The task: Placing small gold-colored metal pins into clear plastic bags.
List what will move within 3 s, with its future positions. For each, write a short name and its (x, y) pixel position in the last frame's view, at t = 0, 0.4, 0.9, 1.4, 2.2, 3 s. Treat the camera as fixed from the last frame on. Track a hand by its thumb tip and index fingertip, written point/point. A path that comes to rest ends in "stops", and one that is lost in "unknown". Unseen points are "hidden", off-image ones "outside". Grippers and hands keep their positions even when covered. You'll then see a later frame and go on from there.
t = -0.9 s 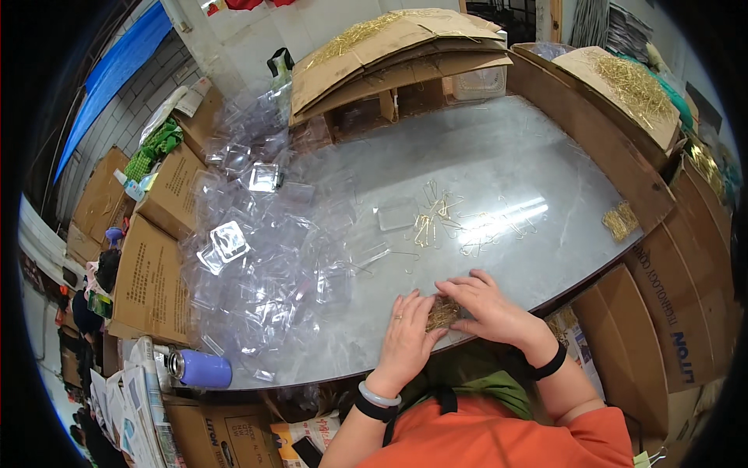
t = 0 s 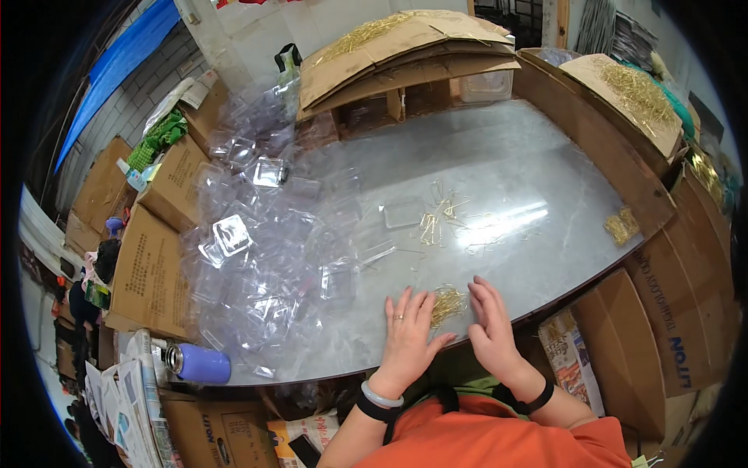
clear plastic pack of gold pins: (445, 307) (437, 309) (440, 312) (433, 317) (420, 322) (422, 315)
left hand: (448, 331)/(432, 295) (442, 328)/(426, 291) (442, 326)/(423, 289) (441, 328)/(412, 281) (421, 344)/(403, 301) (430, 333)/(411, 309)
right hand: (475, 326)/(469, 288) (453, 297)/(442, 280) (458, 299)/(441, 280) (433, 326)/(427, 289) (435, 341)/(427, 307) (434, 327)/(426, 298)

